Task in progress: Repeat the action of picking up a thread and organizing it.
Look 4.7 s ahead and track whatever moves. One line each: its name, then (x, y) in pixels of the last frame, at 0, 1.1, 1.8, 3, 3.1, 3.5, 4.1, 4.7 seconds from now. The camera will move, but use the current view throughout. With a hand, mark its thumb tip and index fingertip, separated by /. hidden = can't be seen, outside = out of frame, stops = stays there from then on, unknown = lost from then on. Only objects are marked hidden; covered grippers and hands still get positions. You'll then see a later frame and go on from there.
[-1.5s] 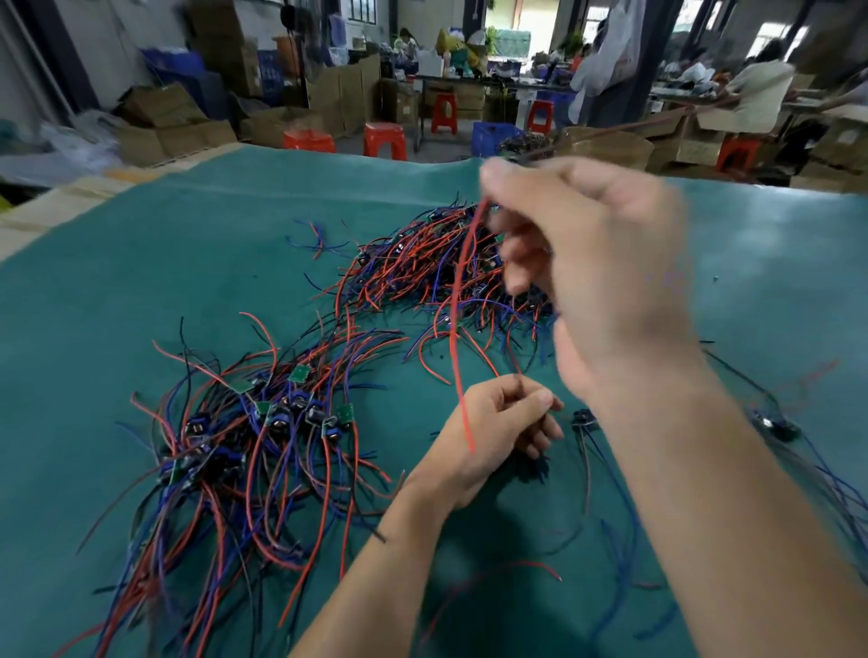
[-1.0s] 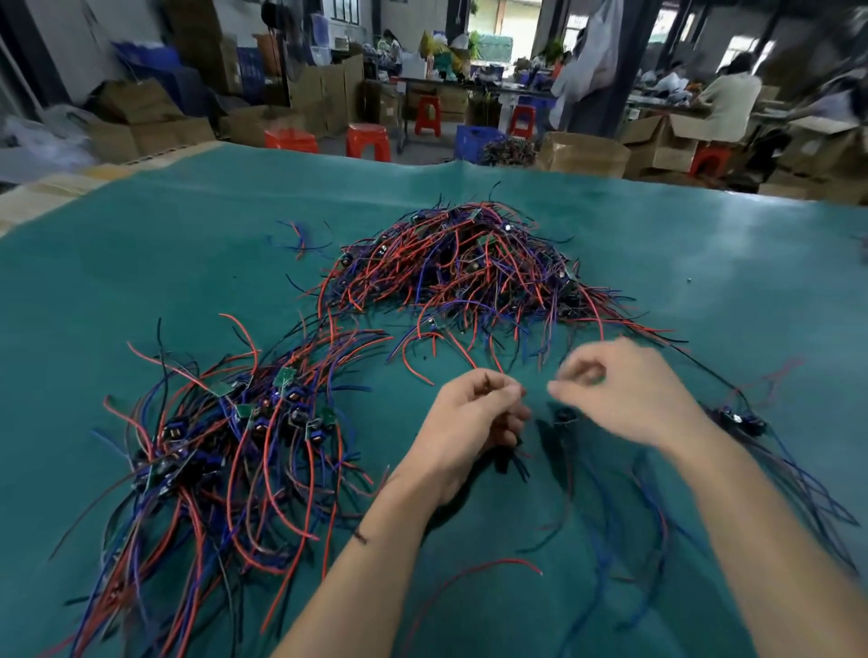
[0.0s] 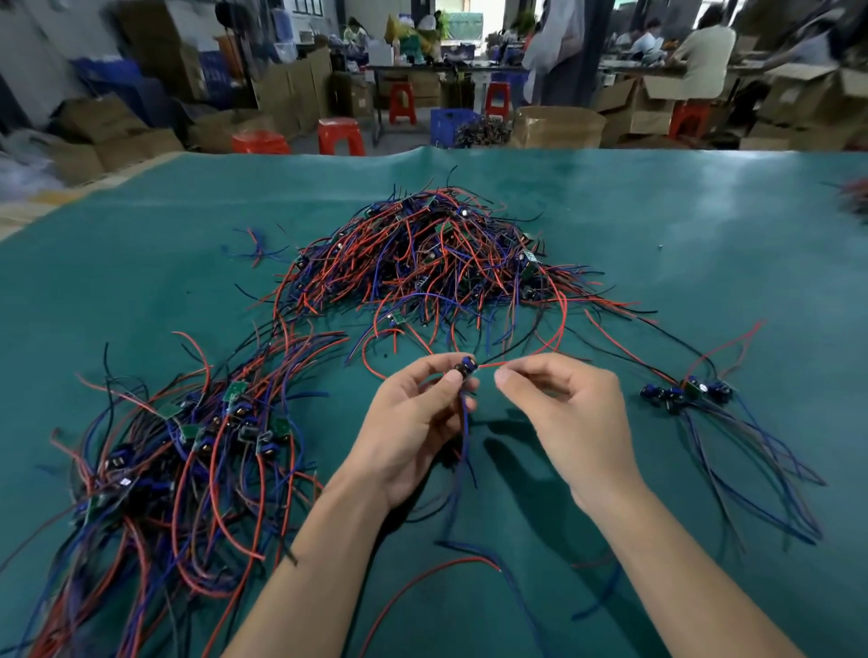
small circuit board with red, black and blue wires: (467, 366) (500, 388) (490, 369) hidden hidden hidden hidden hidden
small circuit board with red, black and blue wires: (391, 319) (391, 319) (391, 319) (391, 319) (393, 320) (553, 333) (476, 397) (505, 392)
left hand: (462, 377)/(473, 362) (503, 405)/(509, 411) (486, 386)/(494, 393) (492, 397)/(505, 388) (488, 398)/(501, 388) (462, 380)/(468, 375) (472, 385)/(489, 374) (496, 398)/(511, 397)
right hand: (499, 372)/(500, 371) (510, 368)/(508, 368) (490, 372)/(489, 387) (404, 307)/(421, 294) (416, 309)/(427, 315) (526, 298)/(526, 318) (480, 411)/(488, 422) (516, 373)/(508, 371)

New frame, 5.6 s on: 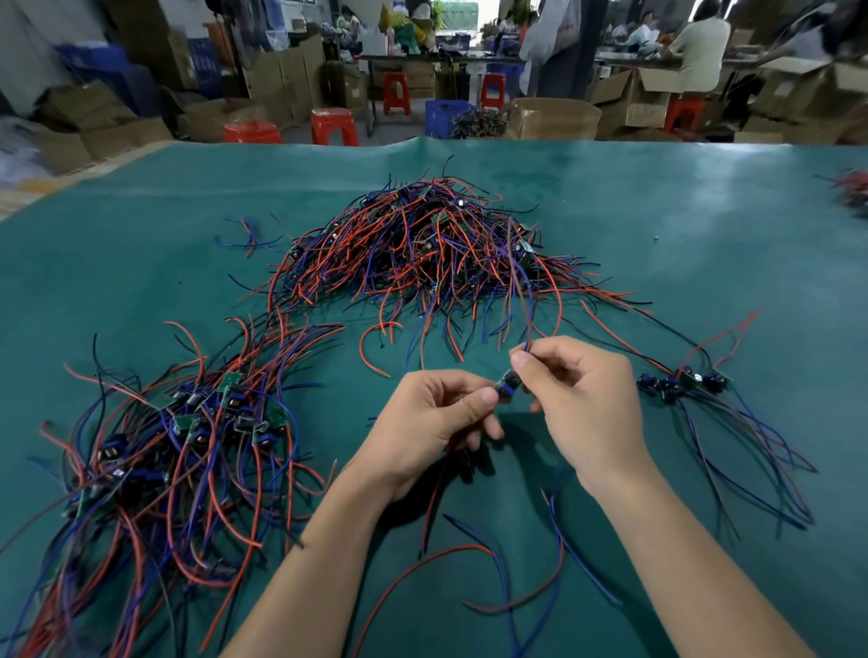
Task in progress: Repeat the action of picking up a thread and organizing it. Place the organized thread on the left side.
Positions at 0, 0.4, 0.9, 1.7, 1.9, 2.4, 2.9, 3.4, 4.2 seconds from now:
small circuit board with red, black and blue wires: (509, 384) (521, 397) (511, 362) (207, 311) hidden hidden hidden hidden hidden
small circuit board with red, black and blue wires: hidden hidden hidden hidden hidden (518, 293) (451, 360) (481, 382) (507, 376)
left hand: (495, 395)/(503, 404) (503, 406)/(514, 417) (494, 389)/(505, 410) (491, 398)/(503, 413) (490, 384)/(505, 399) (481, 383)/(496, 387) (461, 361)/(481, 367) (484, 407)/(496, 353) (499, 390)/(508, 410)
right hand: (516, 352)/(514, 358) (655, 309)/(651, 315) (495, 378)/(496, 367) (207, 295)/(260, 330) (426, 299)/(439, 309) (519, 295)/(507, 299) (472, 430)/(467, 455) (489, 358)/(490, 380) (583, 314)/(579, 323)

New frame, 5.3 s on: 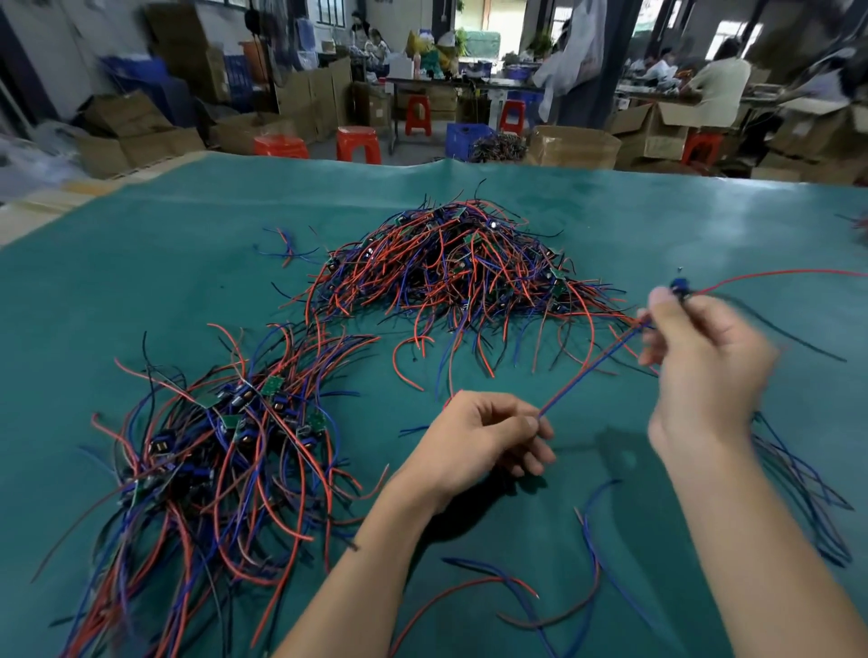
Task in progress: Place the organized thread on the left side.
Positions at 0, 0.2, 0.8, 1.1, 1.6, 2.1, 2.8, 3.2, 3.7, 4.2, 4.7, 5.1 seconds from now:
small circuit board with red, black and blue wires: (678, 289) (571, 211) hidden hidden hidden hidden hidden hidden hidden hidden hidden hidden
small circuit board with red, black and blue wires: hidden hidden hidden (557, 302) (536, 368) (553, 373) (535, 379) (553, 383) (545, 394) (535, 371) (610, 342) (443, 201)
left hand: (532, 424)/(548, 437) (528, 422)/(545, 433) (524, 419)/(541, 422) (521, 419)/(538, 421) (496, 367)/(505, 377) (496, 363)/(531, 393) (527, 418)/(513, 409) (546, 438)/(534, 416) (538, 418)/(546, 422) (518, 399)/(532, 399) (539, 418)/(552, 429) (526, 414)/(541, 435)
right hand: (659, 293)/(658, 308) (552, 209)/(545, 240) (531, 329)/(527, 317) (560, 330)/(554, 327) (542, 413)/(533, 421) (561, 407)/(546, 425) (550, 410)/(542, 433) (555, 377)/(551, 377) (592, 361)/(582, 367) (550, 357)/(541, 379) (618, 335)/(611, 338) (439, 173)/(427, 201)

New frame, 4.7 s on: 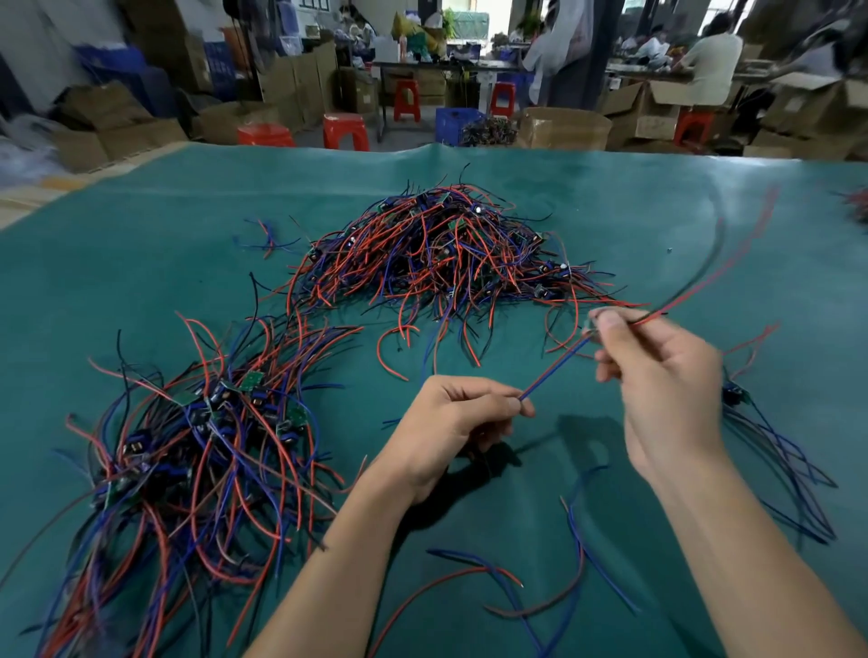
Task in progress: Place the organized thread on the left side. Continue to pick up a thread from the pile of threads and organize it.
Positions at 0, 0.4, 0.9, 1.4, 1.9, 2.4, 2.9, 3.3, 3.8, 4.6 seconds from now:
small circuit board with red, black and blue wires: (594, 326) (405, 180) hidden hidden hidden hidden hidden hidden hidden hidden
small circuit board with red, black and blue wires: hidden hidden hidden (572, 290) (495, 364) (520, 388) (534, 400) (511, 370) (649, 183) hidden
left hand: (522, 405)/(536, 417) (510, 401)/(524, 423) (504, 401)/(521, 406) (504, 403)/(520, 401) (500, 370)/(517, 391) (518, 400)/(530, 420) (525, 405)/(537, 422) (506, 390)/(526, 400) (515, 404)/(535, 419) (508, 403)/(524, 405)
right hand: (603, 318)/(596, 321) (399, 149)/(388, 181) (465, 297)/(463, 301) (573, 295)/(567, 289) (486, 423)/(490, 412) (516, 369)/(510, 373) (688, 324)/(685, 327) (502, 380)/(502, 380) (646, 173)/(638, 174) (508, 291)/(511, 269)

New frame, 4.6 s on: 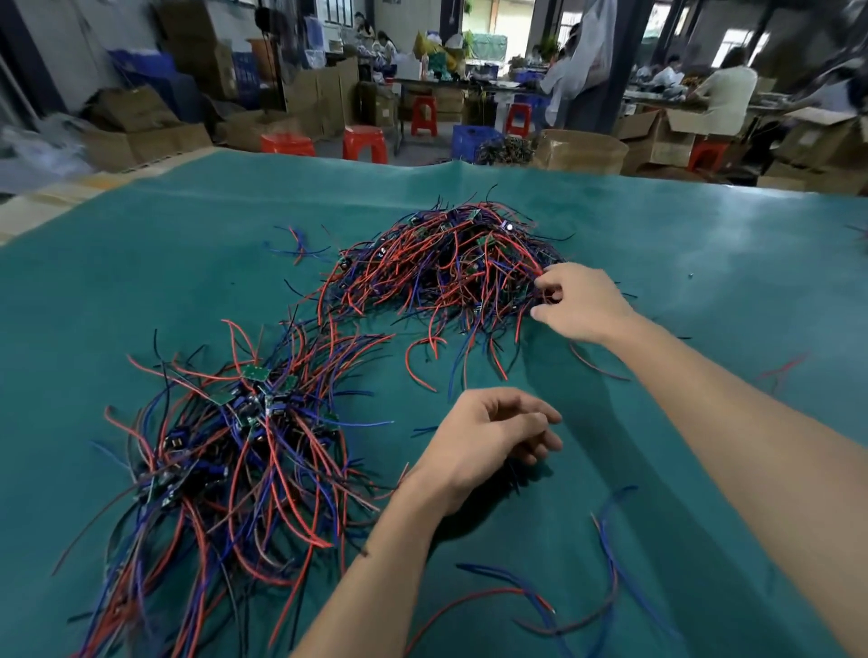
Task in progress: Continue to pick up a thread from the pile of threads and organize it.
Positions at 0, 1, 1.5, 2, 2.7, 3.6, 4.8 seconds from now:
small circuit board with red, black and blue wires: hidden (633, 450) (592, 463) (530, 387) (563, 352) (529, 398) (558, 406)
left hand: (538, 421)/(553, 423) (534, 417)/(538, 390) (573, 477)/(583, 435) (549, 396)/(546, 408) (527, 388)/(513, 360) (520, 379)/(532, 392) (554, 426)/(554, 441)
right hand: (535, 309)/(538, 288) (605, 366)/(622, 337) (613, 349)/(628, 319) (567, 391)/(582, 334) (570, 369)/(566, 370) (522, 408)/(549, 438) (653, 345)/(656, 356)

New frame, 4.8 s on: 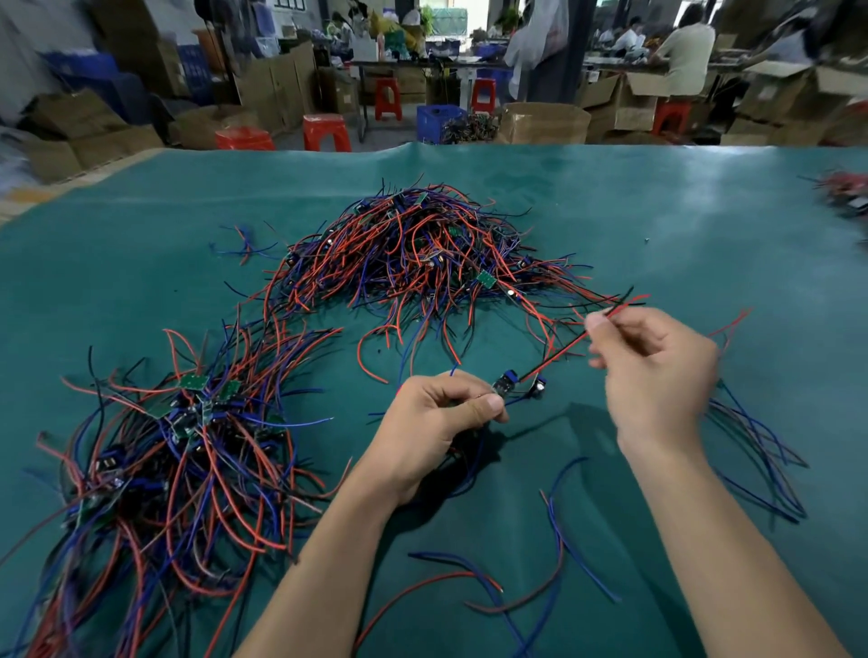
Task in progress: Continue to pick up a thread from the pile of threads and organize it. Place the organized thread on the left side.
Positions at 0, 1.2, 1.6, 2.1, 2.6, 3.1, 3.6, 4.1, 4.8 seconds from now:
small circuit board with red, black and blue wires: (506, 384) (420, 163) hidden hidden hidden hidden hidden hidden hidden
small circuit board with red, black and blue wires: (538, 387) (538, 387) (553, 371) (572, 350) (472, 365) (495, 382) (476, 362) (490, 376) (215, 252)
left hand: (503, 404)/(502, 419) (489, 399)/(505, 391) (467, 393)/(472, 368) (467, 362)/(488, 381) (475, 381)/(486, 383) (493, 395)/(505, 405) (473, 385)/(488, 379) (491, 385)/(502, 404) (488, 406)/(503, 407)
right hand: (596, 313)/(598, 324) (401, 142)/(404, 186) (473, 330)/(483, 332) (555, 352)/(564, 344) (494, 360)/(493, 364) (512, 348)/(521, 353) (611, 324)/(606, 338) (493, 359)/(491, 353) (201, 230)/(221, 185)

